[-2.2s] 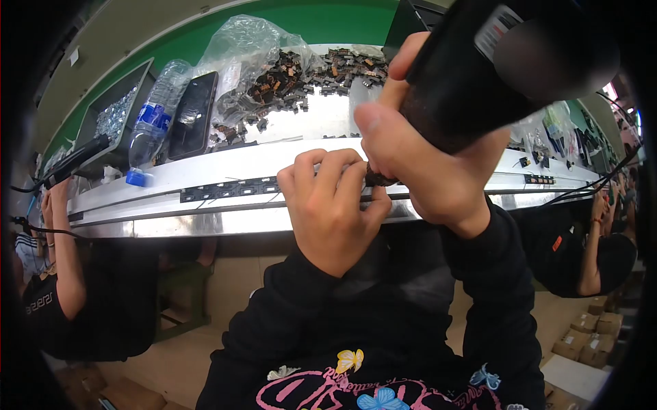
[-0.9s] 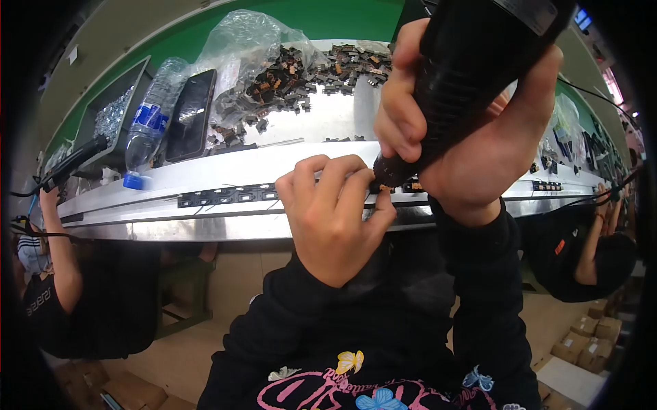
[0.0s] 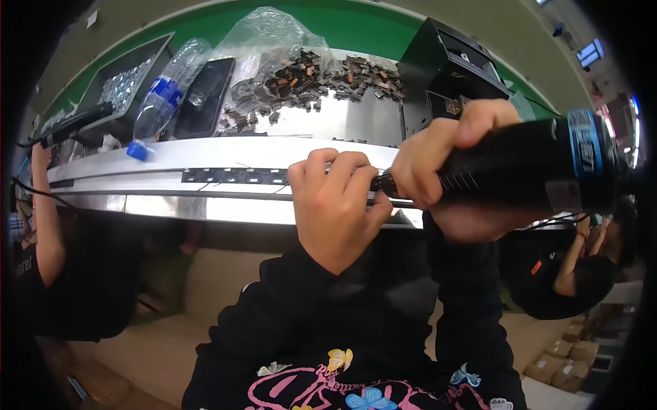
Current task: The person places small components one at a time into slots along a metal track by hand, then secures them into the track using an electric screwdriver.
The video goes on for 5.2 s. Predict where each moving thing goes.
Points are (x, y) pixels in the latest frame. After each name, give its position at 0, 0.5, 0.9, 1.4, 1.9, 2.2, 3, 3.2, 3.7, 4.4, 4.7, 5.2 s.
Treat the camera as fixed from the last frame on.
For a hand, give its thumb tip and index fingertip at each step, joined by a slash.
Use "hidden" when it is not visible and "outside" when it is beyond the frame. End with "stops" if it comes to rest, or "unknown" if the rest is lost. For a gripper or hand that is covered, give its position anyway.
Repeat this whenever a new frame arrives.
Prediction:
black electric screwdriver: (503, 166) (486, 110) (451, 75) (454, 83) (490, 117) (499, 119) (575, 163) (573, 204) (560, 254) (568, 270) (565, 265) (570, 245)
row of black modules with copper parts: (401, 188) (401, 188) (401, 188) (401, 188) hidden hidden (410, 188) (420, 189) (469, 196) (480, 199) stops
left hand: (372, 194)/(373, 176) (374, 191)/(371, 177) (373, 190)/(372, 174) (372, 190)/(371, 173) (372, 193)/(372, 175) (373, 195)/(372, 176) (381, 191)/(382, 184) (391, 193)/(396, 186) (448, 204)/(460, 193) (467, 212)/(477, 197) (451, 191)/(460, 173) (350, 116)/(349, 98)
right hand: (581, 202)/(457, 123) (570, 123)/(438, 62) (516, 53)/(421, 46) (524, 61)/(425, 52) (567, 161)/(442, 92) (572, 151)/(430, 95) (618, 207)/(577, 102) (607, 234)/(578, 168) (577, 272)/(554, 234) (580, 292)/(554, 248) (577, 286)/(551, 244) (582, 264)/(556, 232)

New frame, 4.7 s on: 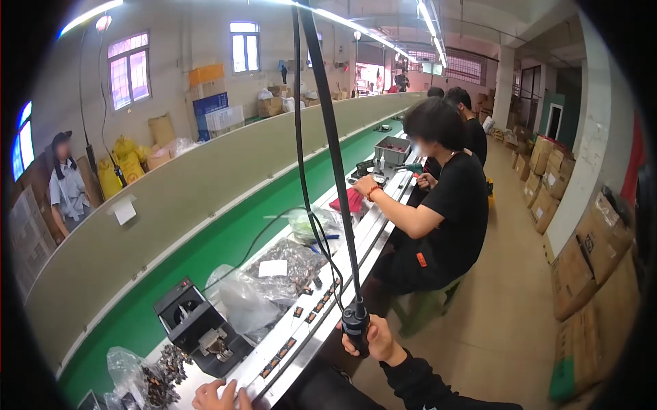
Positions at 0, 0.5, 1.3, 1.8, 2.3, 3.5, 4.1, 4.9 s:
black electric screwdriver: (356, 328) (346, 310) (358, 309) (354, 311) (362, 310) (345, 329) (345, 329) (339, 330)
left hand: (241, 393)/(233, 383) (192, 384)/(184, 373) (180, 380)/(181, 373) outside outside outside outside outside
right hand: (377, 330)/(337, 326) (364, 310)/(332, 312) (380, 308)/(338, 300) (375, 313)/(334, 301) (380, 308)/(339, 297) (366, 331)/(321, 322) (366, 333)/(323, 324) (359, 333)/(320, 325)

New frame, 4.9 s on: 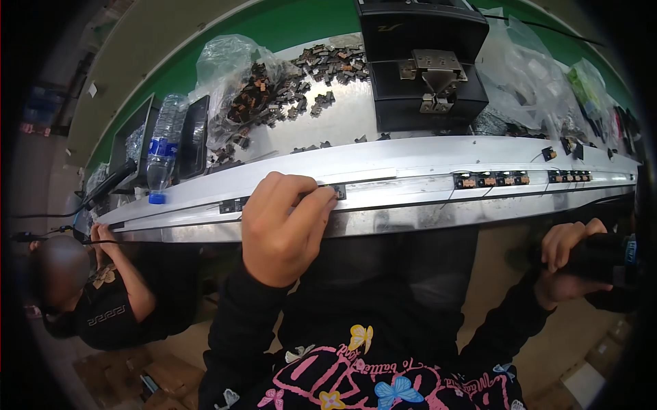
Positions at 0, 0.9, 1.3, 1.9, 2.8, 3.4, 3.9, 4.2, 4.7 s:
black electric screwdriver: (597, 258) hidden outside (369, 75) (271, 120) (253, 127) hidden outside hidden
small black and copper component: (337, 192) (339, 191) (338, 190) (334, 192) hidden hidden (369, 190) (384, 188) (382, 188)
left hand: (322, 203)/(325, 191) (329, 205)/(330, 193) (328, 206)/(329, 191) (327, 205)/(327, 192) (328, 212)/(322, 208) (330, 212)/(324, 209) (360, 203)/(362, 193) (376, 198)/(375, 182) (375, 199)/(369, 176)

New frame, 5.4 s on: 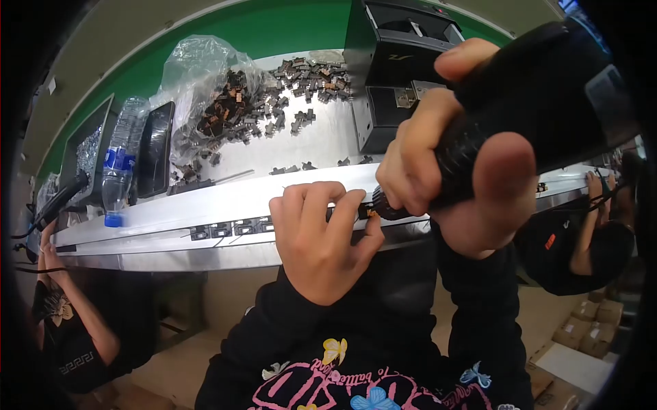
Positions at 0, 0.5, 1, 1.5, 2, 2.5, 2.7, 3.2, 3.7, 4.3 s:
black electric screwdriver: (508, 123) (450, 172) (444, 184) (376, 114) (487, 161) (550, 201) (521, 207) (504, 225) (513, 233) (537, 240)
small black and copper component: (368, 211) (366, 212) hidden hidden hidden hidden (393, 217) hidden hidden hidden
left hand: (362, 221)/(361, 197) (358, 220)/(355, 200) (357, 220)/(352, 201) (378, 229)/(357, 197) unknown
right hand: (595, 125)/(423, 25) (512, 206)/(392, 55) (416, 239)/(394, 107) (321, 205)/(400, 97) unknown

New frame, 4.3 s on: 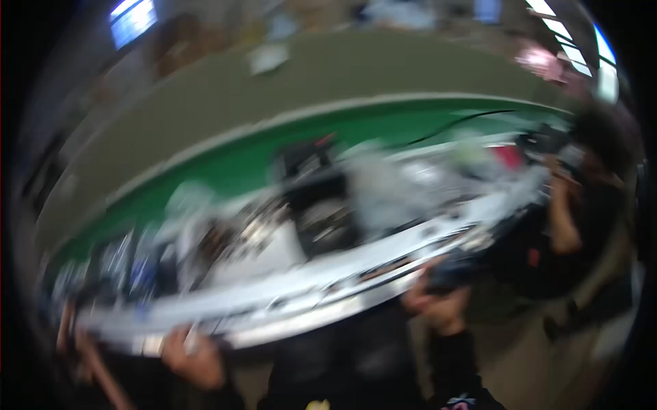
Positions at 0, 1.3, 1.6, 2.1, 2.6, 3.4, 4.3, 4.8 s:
black electric screwdriver: (450, 275) (449, 268) (453, 274) (466, 274) (479, 282) (452, 286) (420, 215) (312, 180)
left hand: (195, 336)/(188, 329) (218, 322)/(216, 317) (200, 317)/(198, 321) (231, 253)/(229, 249) (228, 245)/(231, 241) (281, 303)/(281, 296) stops
right hand: (437, 288)/(422, 260) (418, 296)/(425, 263) (420, 297)/(430, 261) (436, 296)/(442, 258) (459, 302)/(462, 261) (429, 309)/(432, 263) (393, 223)/(396, 184) (292, 200)/(296, 178)

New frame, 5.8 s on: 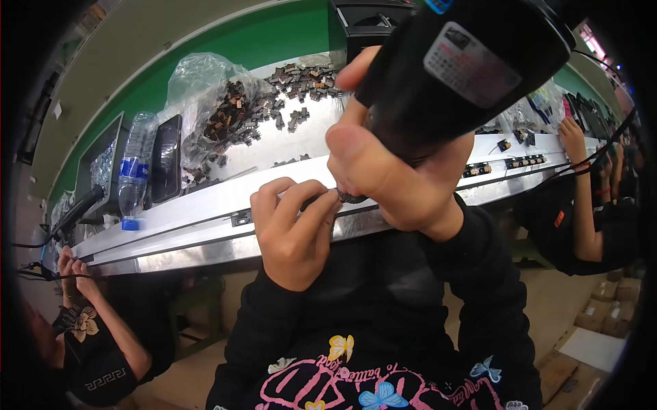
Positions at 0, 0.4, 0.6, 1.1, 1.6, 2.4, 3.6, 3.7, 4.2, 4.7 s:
black electric screwdriver: (436, 87) (420, 80) (420, 85) (450, 102) (404, 109) (390, 127) (396, 70) (337, 90) (202, 156) (268, 221)
right hand: (337, 133)/(343, 75) (321, 129)/(330, 71) (318, 124)/(334, 68) (326, 147)/(341, 85) (299, 181)/(309, 122) (298, 198)/(307, 121) (332, 105)/outside (309, 69)/outside (201, 196)/(207, 50) (244, 248)/(275, 125)

